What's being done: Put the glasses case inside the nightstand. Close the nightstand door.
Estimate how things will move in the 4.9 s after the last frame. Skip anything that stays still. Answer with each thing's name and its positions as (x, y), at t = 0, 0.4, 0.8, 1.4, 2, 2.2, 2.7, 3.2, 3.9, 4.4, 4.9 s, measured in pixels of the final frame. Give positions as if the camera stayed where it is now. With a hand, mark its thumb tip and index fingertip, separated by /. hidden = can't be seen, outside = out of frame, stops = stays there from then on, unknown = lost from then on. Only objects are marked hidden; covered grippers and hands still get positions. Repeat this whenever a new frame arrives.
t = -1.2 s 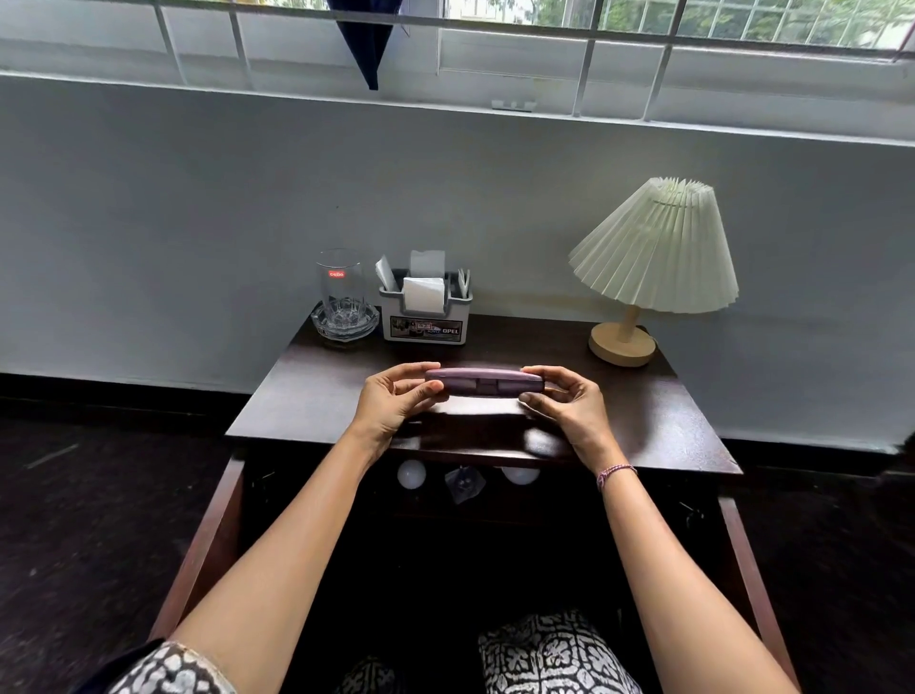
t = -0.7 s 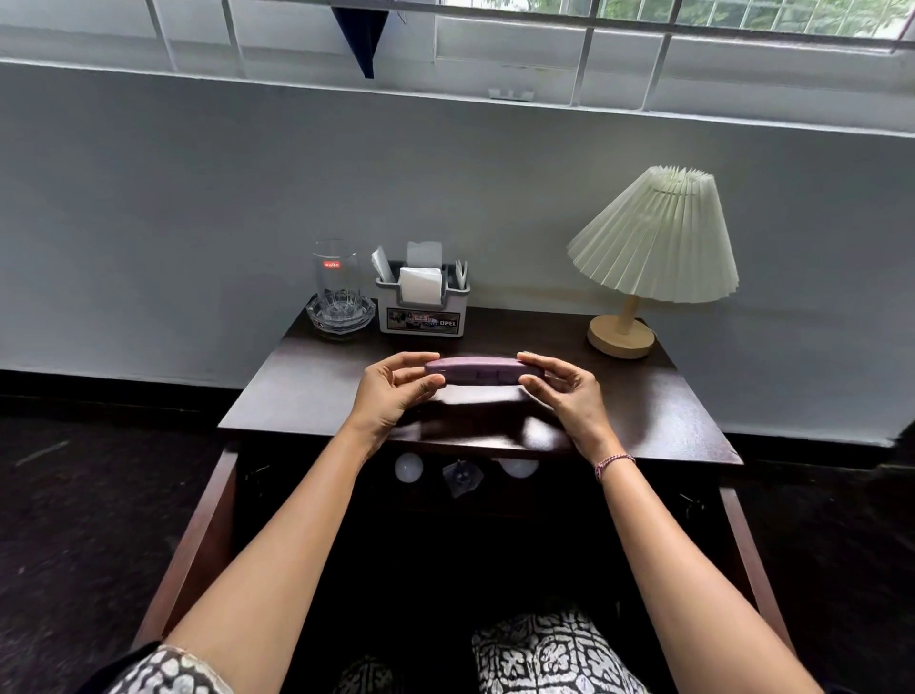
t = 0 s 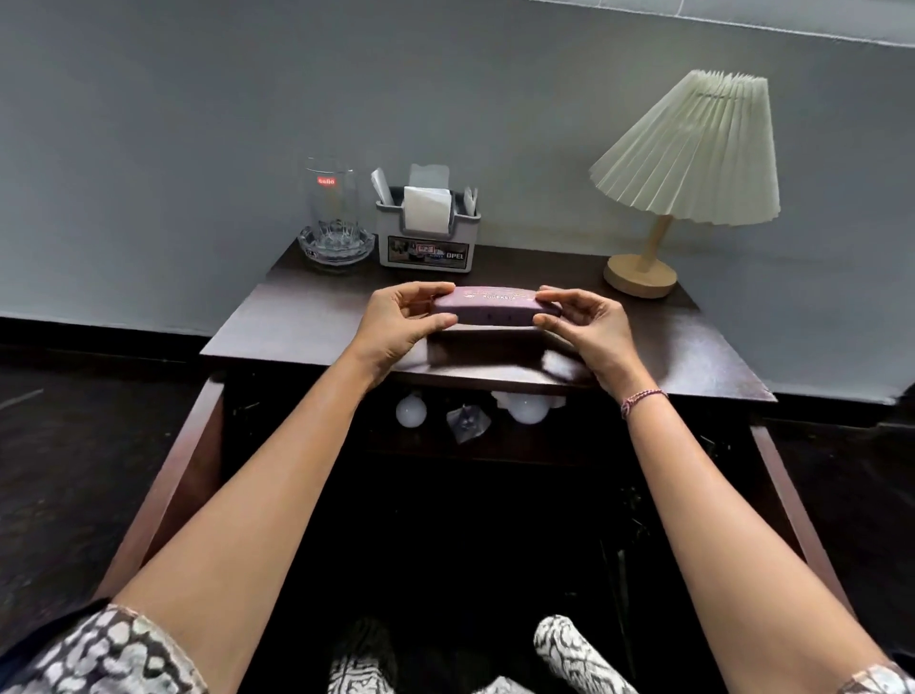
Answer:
purple glasses case: (495, 306) (506, 332) (530, 371) (553, 462) (534, 451) (532, 444) (533, 447) (530, 440) (526, 429) (534, 425) (533, 413)
left hand: (454, 325)/(450, 289) (460, 346)/(459, 308) (473, 387)/(475, 342) (505, 483)/(505, 436) (500, 468)/(501, 429) (494, 460)/(497, 421) (509, 468)/(500, 413) (521, 477)/(508, 420) (528, 465)/(504, 402) (524, 456)/(505, 409) (527, 545)/(492, 496)
right hand: (532, 324)/(539, 298) (538, 347)/(549, 322) (575, 391)/(582, 353) (589, 478)/(599, 451) (566, 468)/(573, 443) (561, 459)/(564, 437) (556, 464)/(563, 433) (557, 474)/(550, 425) (551, 465)/(558, 416) (540, 472)/(553, 426) (552, 518)/(566, 457)

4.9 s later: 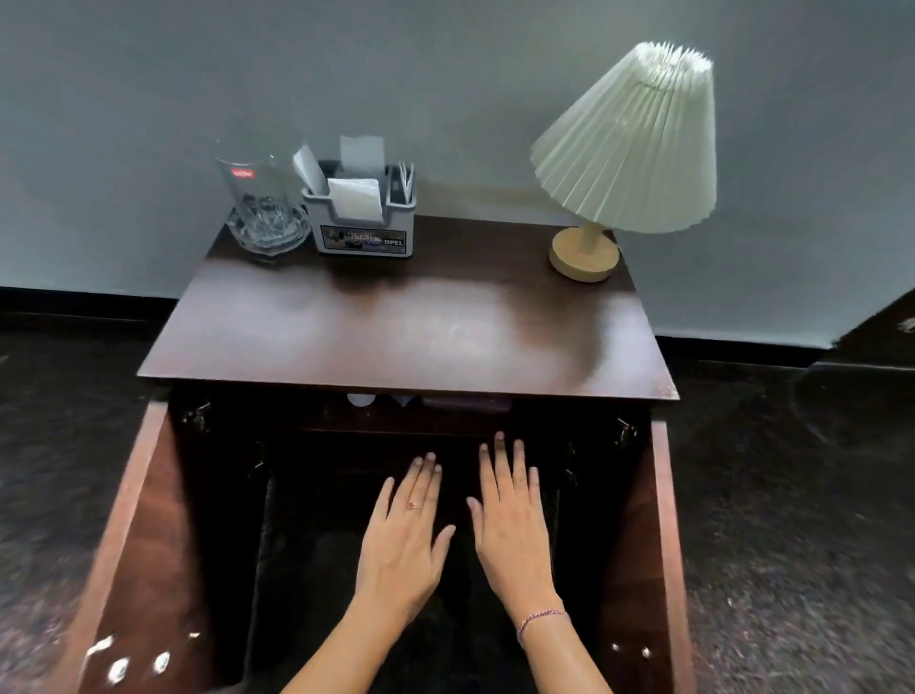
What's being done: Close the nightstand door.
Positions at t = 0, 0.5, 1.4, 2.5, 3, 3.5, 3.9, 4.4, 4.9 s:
brown wooden nightstand door: (146, 558) (146, 558) (146, 558) (233, 514) (270, 489) (318, 455) (317, 431) (318, 433) hidden
brown wooden nightstand door: (646, 558) (646, 558) (646, 558) (584, 522) (577, 489) (522, 457) (534, 434) (529, 438) hidden
left hand: (448, 527)/(425, 480) (383, 594)/(348, 515) (128, 681)/(124, 588) (290, 606)/(256, 604) (356, 575)/(298, 553) (354, 484)/(350, 496) (376, 444)/(371, 453) (384, 434)/(384, 431) (401, 406)/(399, 387)
right hand: (474, 500)/(490, 447) (536, 582)/(554, 503) (637, 665)/(642, 560) (523, 577)/(561, 577) (470, 535)/(546, 536) (479, 495)/(488, 493) (463, 455)/(471, 448) (467, 459)/(468, 458) (461, 422)/(458, 407)

